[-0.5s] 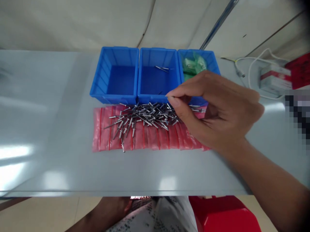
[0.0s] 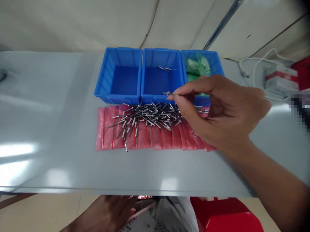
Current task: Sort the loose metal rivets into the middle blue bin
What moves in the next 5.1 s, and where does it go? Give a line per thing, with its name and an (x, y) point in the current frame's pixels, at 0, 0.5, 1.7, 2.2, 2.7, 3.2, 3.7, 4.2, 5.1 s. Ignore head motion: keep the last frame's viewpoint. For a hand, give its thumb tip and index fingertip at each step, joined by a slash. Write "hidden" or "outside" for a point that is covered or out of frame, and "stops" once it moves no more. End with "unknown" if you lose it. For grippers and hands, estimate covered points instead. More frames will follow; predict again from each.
metal rivet: (169, 93) (155, 80) stops
metal rivet: hidden hidden hidden hidden hidden (184, 88) (172, 93) (159, 98) (151, 83)
left hand: (125, 208)/(135, 198) (120, 25)/(136, 38) (141, 101)/(147, 92) (144, 103)/(147, 91) (138, 101)/(145, 91) (138, 103)/(147, 94) (165, 94)/(163, 91) (149, 101)/(150, 95) (138, 103)/(151, 95)
right hand: (177, 96)/(176, 103) (184, 85)/(182, 67) (172, 107)/(158, 103) unknown

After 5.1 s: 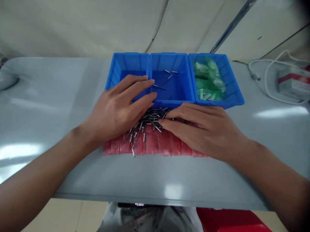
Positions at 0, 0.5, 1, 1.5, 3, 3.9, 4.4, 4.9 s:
metal rivet: hidden hidden (172, 113) (189, 72) hidden hidden hidden hidden
left hand: (145, 107)/(159, 99) (156, 120)/(165, 108) (153, 115)/(157, 110) (148, 110)/(149, 112) (151, 121)/(164, 113) (146, 121)/(156, 120) (149, 108)/(159, 95) (145, 104)/(156, 99)
right hand: (169, 122)/(164, 123) (177, 112)/(173, 116) (176, 113)/(182, 113) (200, 87)/(200, 69) (181, 110)/(186, 102) (170, 123)/(163, 124) (166, 126)/(157, 123) (179, 114)/(167, 120)

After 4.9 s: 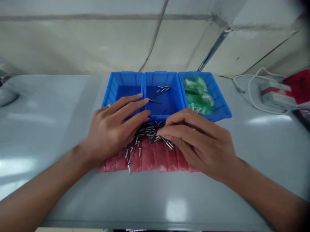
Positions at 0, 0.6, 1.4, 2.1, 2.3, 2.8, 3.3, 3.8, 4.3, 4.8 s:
metal rivet: hidden (162, 126) (156, 102) (156, 102) (156, 102) (156, 102) hidden hidden hidden hidden
metal rivet: hidden hidden hidden (158, 135) (154, 126) (155, 132) hidden hidden hidden hidden
left hand: (140, 120)/(150, 115) (148, 129)/(148, 127) (137, 118)/(140, 115) (150, 135)/(155, 139) (147, 128)/(163, 123) (149, 132)/(146, 132) (114, 123)/(132, 125) (143, 121)/(150, 106) (142, 121)/(151, 112) (141, 121)/(152, 113)
right hand: (170, 130)/(160, 137) (168, 130)/(168, 129) (161, 140)/(154, 139) (168, 138)/(158, 138) (169, 137)/(158, 129) (166, 131)/(163, 133) (188, 110)/(183, 97) (174, 118)/(172, 118) (169, 128)/(165, 122) (160, 139)/(152, 136)

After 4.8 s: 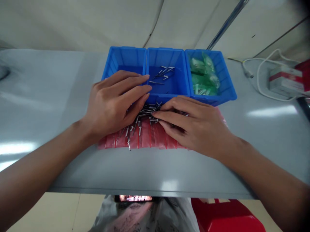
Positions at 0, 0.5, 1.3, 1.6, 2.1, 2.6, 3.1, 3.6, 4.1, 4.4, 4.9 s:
metal rivet: hidden hidden (165, 103) (170, 97) hidden hidden hidden hidden hidden hidden hidden
metal rivet: hidden hidden hidden hidden hidden hidden hidden hidden (170, 103) (173, 108) (161, 102)
left hand: (143, 100)/(155, 91) (148, 106)/(155, 95) (147, 109)/(152, 104) (147, 106)/(155, 87) (144, 100)/(155, 88) (145, 101)/(154, 96) (146, 102)/(157, 93) (145, 102)/(154, 95) (152, 111)/(162, 104) (157, 118)/(163, 110) (148, 106)/(152, 100)
right hand: (162, 119)/(154, 117) (175, 104)/(171, 103) (176, 102)/(180, 91) (183, 94)/(189, 81) (179, 102)/(170, 96) (180, 99)/(181, 99) (166, 119)/(160, 118) (164, 117)/(162, 118) (181, 102)/(176, 97) (182, 96)/(183, 86) (176, 100)/(179, 95)

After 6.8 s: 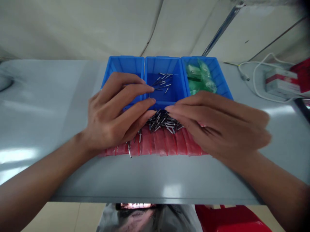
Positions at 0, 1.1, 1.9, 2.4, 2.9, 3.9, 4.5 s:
left hand: (149, 114)/(157, 105) (149, 115)/(148, 110) (149, 120)/(149, 115) (143, 111)/(145, 110) (144, 113)/(148, 111) (145, 112)/(148, 113) (139, 106)/(139, 110)
right hand: (173, 114)/(166, 116) (173, 114)/(169, 106) (176, 107)/(176, 104) (167, 125)/(158, 126) (166, 119)/(156, 120) (168, 113)/(171, 111) (169, 119)/(159, 120)

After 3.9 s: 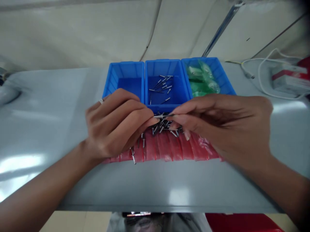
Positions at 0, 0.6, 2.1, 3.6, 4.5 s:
left hand: (147, 116)/(151, 118) (141, 110)/(141, 115) (157, 129)/(155, 114) (143, 115)/(148, 108) (152, 114)/(150, 109)
right hand: (171, 117)/(174, 115) (172, 123)/(162, 124) unknown

